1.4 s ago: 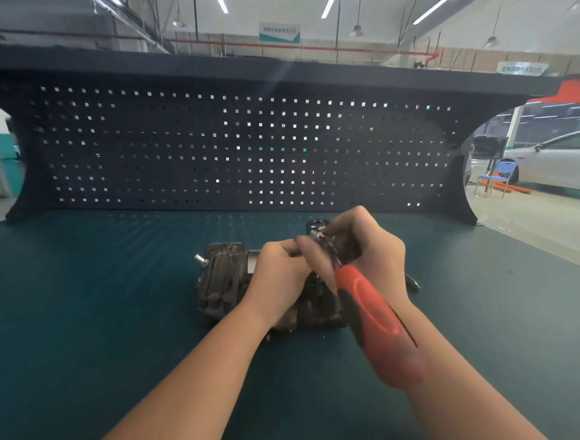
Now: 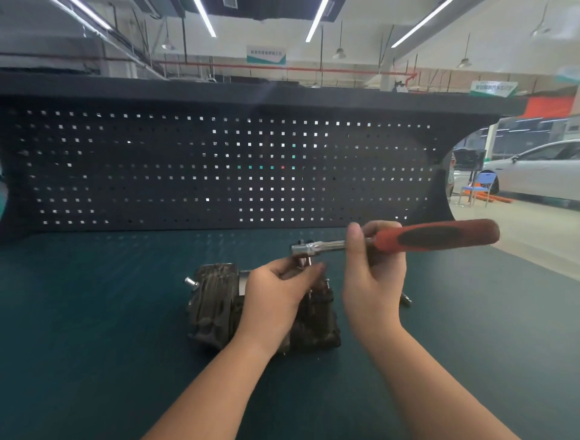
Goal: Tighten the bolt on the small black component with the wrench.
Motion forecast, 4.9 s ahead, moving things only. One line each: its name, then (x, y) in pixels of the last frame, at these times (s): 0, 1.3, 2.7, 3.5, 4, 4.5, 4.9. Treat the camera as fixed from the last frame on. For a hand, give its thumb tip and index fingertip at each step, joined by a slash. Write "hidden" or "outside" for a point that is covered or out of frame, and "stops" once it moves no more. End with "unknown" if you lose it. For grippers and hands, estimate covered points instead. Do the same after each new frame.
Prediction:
ratchet wrench with red and black handle: (391, 239) (399, 268) (355, 276) (398, 256) (404, 255) (351, 284) (391, 287)
left hand: (326, 265)/(328, 263) (323, 264)/(332, 271) (311, 267)/(318, 278) (314, 262)/(326, 257) (318, 263)/(325, 259) (318, 255)/(327, 281) (325, 263)/(331, 268)
right hand: (349, 222)/(359, 230) (346, 236)/(349, 244) (313, 240)/(309, 259) (351, 231)/(340, 255) (354, 228)/(346, 255) (306, 238)/(298, 248) (345, 247)/(350, 231)

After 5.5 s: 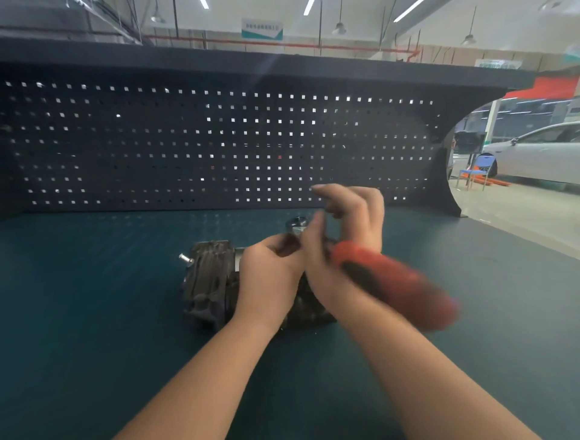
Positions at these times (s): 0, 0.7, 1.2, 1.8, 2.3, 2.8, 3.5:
ratchet wrench with red and black handle: (352, 259) (356, 281) (398, 246) (393, 229) (399, 238) (401, 255) (407, 249)
left hand: (323, 235)/(325, 250) (318, 229)/(329, 251) (318, 236)/(327, 242) (323, 238)/(330, 239) (324, 239)/(333, 237) (321, 239)/(333, 243) (325, 240)/(331, 241)
right hand: (318, 211)/(314, 183) (318, 224)/(339, 178) (338, 206)/(351, 177) (362, 206)/(365, 191) (361, 211)/(367, 189) (347, 214)/(358, 188) (359, 212)/(374, 183)

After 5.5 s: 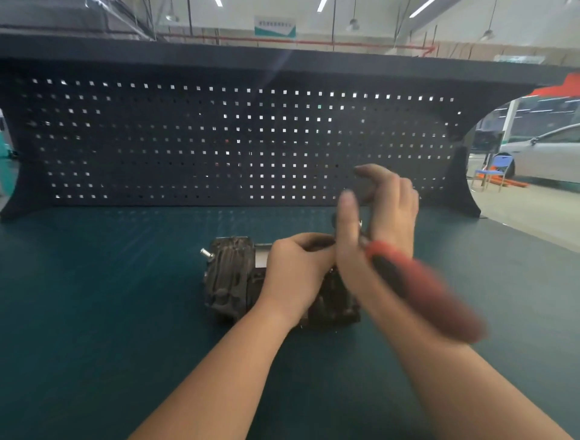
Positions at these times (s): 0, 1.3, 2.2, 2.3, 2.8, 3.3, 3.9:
ratchet wrench with red and black handle: (385, 259) (430, 233) (420, 234) (409, 230) (425, 244) (433, 256) (434, 265)
left hand: (348, 228)/(347, 259) (333, 253)/(334, 237) (344, 242)/(348, 243) (345, 243)/(350, 241) (345, 246)/(348, 238) (344, 243)/(351, 240) (347, 247)/(354, 243)
right hand: (346, 193)/(350, 174) (351, 215)/(368, 227) (378, 202)/(370, 221) (372, 208)/(366, 208) (387, 212)/(391, 186) (380, 210)/(375, 183) (377, 215)/(369, 187)

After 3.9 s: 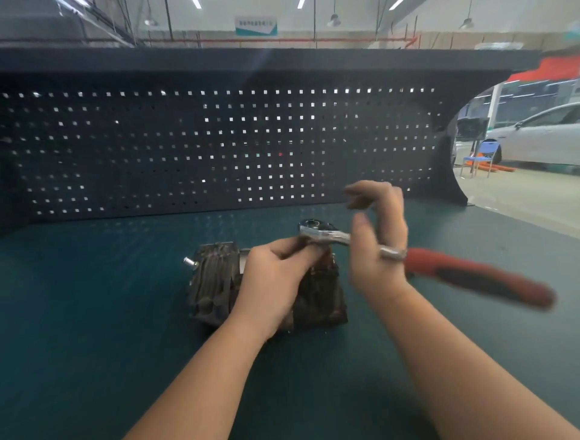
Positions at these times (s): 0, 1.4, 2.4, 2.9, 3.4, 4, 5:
ratchet wrench with red and black handle: (413, 259) (394, 232) (349, 276) (393, 231) (345, 291) (315, 274) (341, 263)
left hand: (329, 246)/(335, 242) (321, 249)/(328, 243) (316, 252)/(323, 251) (321, 250)/(325, 243) (310, 263)/(320, 267) (268, 246)/(288, 247) (324, 249)/(330, 263)
right hand: (354, 212)/(346, 185) (347, 212)/(344, 178) (316, 235)/(294, 191) (354, 213)/(337, 188) (309, 238)/(288, 220) (299, 235)/(274, 208) (310, 206)/(310, 187)

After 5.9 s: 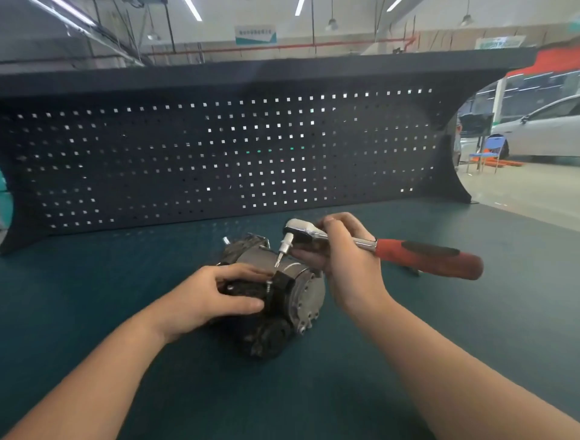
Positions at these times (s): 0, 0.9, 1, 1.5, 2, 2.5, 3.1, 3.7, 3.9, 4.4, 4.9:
ratchet wrench with red and black handle: (382, 249) (373, 255) (372, 255) (372, 270) (307, 276) (348, 263) (356, 286) (354, 267) (317, 302) (313, 298) (305, 286)
black metal compressor component: (270, 294) (249, 297) stops
left hand: (264, 300)/(273, 283) (271, 267)/(283, 259) (273, 269)/(285, 259) (269, 276)/(275, 266) (264, 250)/(274, 275) (293, 256)/(289, 256) (290, 263)/(294, 259) (285, 258)/(286, 253) (281, 255)/(286, 262) stops
right hand: (318, 225)/(315, 234) (310, 223)/(317, 251) (309, 224)/(314, 250) (297, 228)/(309, 254) (272, 207)/(284, 246) (302, 231)/(294, 210) (311, 237)/(309, 208) (302, 228)/(292, 190) (276, 241)/(276, 203) (277, 237)/(274, 193) (274, 234)/(267, 185)

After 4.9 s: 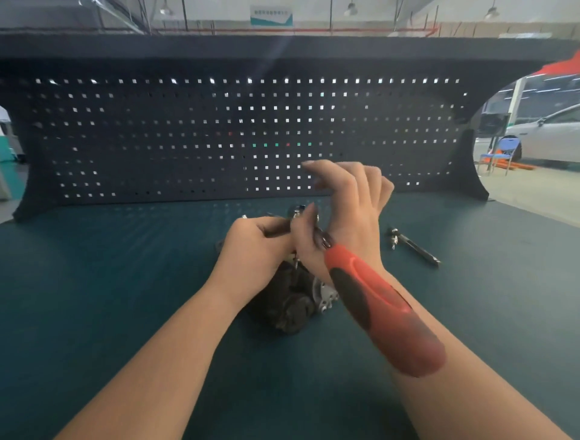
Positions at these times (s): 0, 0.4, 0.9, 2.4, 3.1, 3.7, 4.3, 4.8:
ratchet wrench with red and black handle: (343, 263) (389, 236) (403, 245) (408, 252) (341, 270) (346, 266) (381, 272) (365, 281)
right hand: (312, 209)/(312, 157) (327, 203)/(325, 143) (337, 207)/(340, 159) (343, 203)/(370, 162) (318, 213)/(320, 145) (315, 210)/(316, 154) (320, 214)/(330, 167) (318, 218)/(311, 173)

